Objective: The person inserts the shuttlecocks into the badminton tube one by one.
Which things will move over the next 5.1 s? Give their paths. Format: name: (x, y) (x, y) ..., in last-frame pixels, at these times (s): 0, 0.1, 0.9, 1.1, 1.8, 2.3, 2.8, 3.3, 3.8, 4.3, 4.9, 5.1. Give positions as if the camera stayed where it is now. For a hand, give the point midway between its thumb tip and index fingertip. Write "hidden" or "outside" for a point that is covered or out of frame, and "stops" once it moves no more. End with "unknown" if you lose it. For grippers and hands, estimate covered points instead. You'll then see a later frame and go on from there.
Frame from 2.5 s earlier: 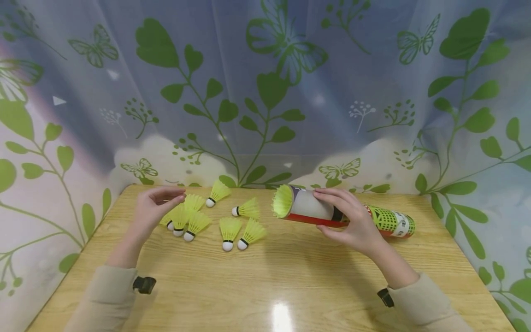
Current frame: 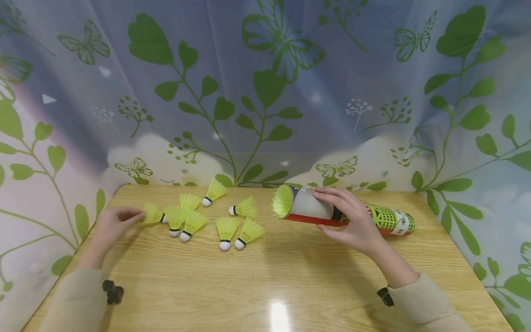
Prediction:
yellow shuttlecock: (154, 216) (153, 215) (154, 197) (157, 187) (197, 181) (235, 189) (264, 195) (275, 199) (278, 200) stops
left hand: (151, 211) (149, 211) (149, 196) (151, 186) (187, 182) (222, 188) (249, 196) (265, 203) (272, 205) (277, 207) (283, 209) (284, 209)

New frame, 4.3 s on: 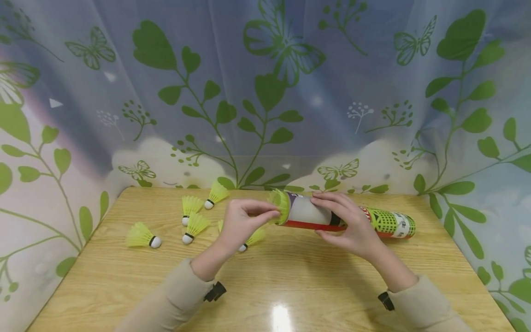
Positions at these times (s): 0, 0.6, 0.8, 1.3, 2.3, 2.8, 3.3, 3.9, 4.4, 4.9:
left hand: (279, 210) (284, 211) (286, 212) (283, 214) (233, 205) (188, 204) (154, 211) (131, 220) (132, 228) (137, 232)

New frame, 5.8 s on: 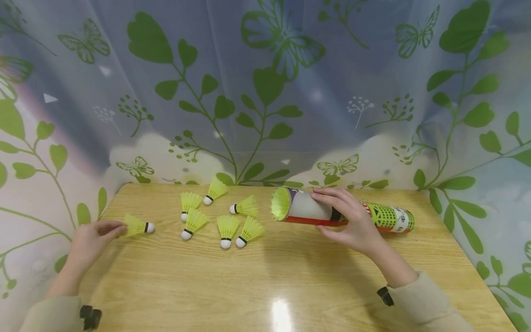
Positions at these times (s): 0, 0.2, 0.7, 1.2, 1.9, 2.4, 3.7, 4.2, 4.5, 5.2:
yellow shuttlecock: (138, 226) (137, 220) (147, 208) (188, 198) (238, 190) (264, 194) (279, 196) (278, 197) (278, 201) hidden
left hand: (133, 223) (132, 217) (142, 204) (180, 194) (228, 187) (254, 189) (285, 201) (281, 201) (262, 197) (214, 198)

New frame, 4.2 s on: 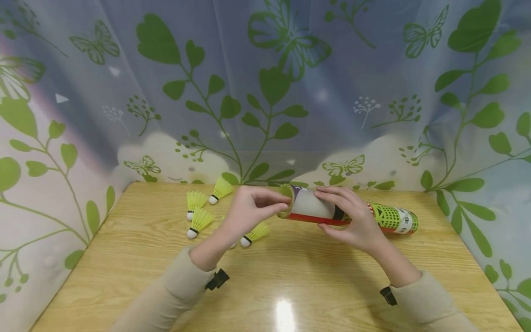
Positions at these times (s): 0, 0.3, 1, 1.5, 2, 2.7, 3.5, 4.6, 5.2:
yellow shuttlecock: (199, 222) (199, 222) (199, 222) (199, 222) (199, 222) (197, 227) (208, 217) (221, 197) (223, 191)
left hand: (287, 201) (267, 197) (220, 197) (208, 201) (205, 203) (204, 210) (205, 204) (216, 190) (218, 184)

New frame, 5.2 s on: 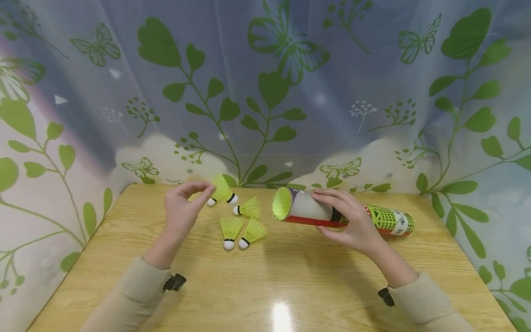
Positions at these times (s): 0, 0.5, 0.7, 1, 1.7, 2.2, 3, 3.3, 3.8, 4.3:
yellow shuttlecock: (223, 192) (251, 188) (260, 190) (273, 192) (279, 196) (281, 198) (281, 200) (280, 201) (279, 206) hidden
left hand: (217, 186) (239, 183) unknown

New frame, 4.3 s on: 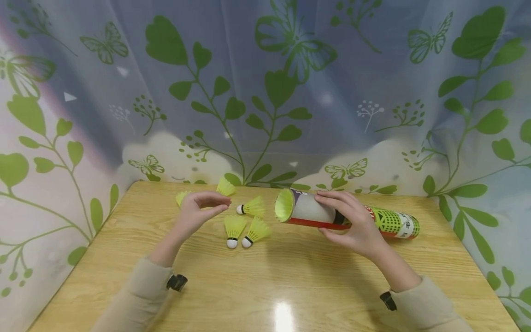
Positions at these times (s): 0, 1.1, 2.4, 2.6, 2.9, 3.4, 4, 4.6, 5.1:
yellow shuttlecock: (182, 198) (182, 198) (186, 204) (184, 205) (181, 202) (186, 194) (207, 186) (243, 184) hidden
left hand: (231, 202) (187, 194) (184, 196) (182, 197) (179, 195) (181, 189) (200, 181) (231, 182) unknown

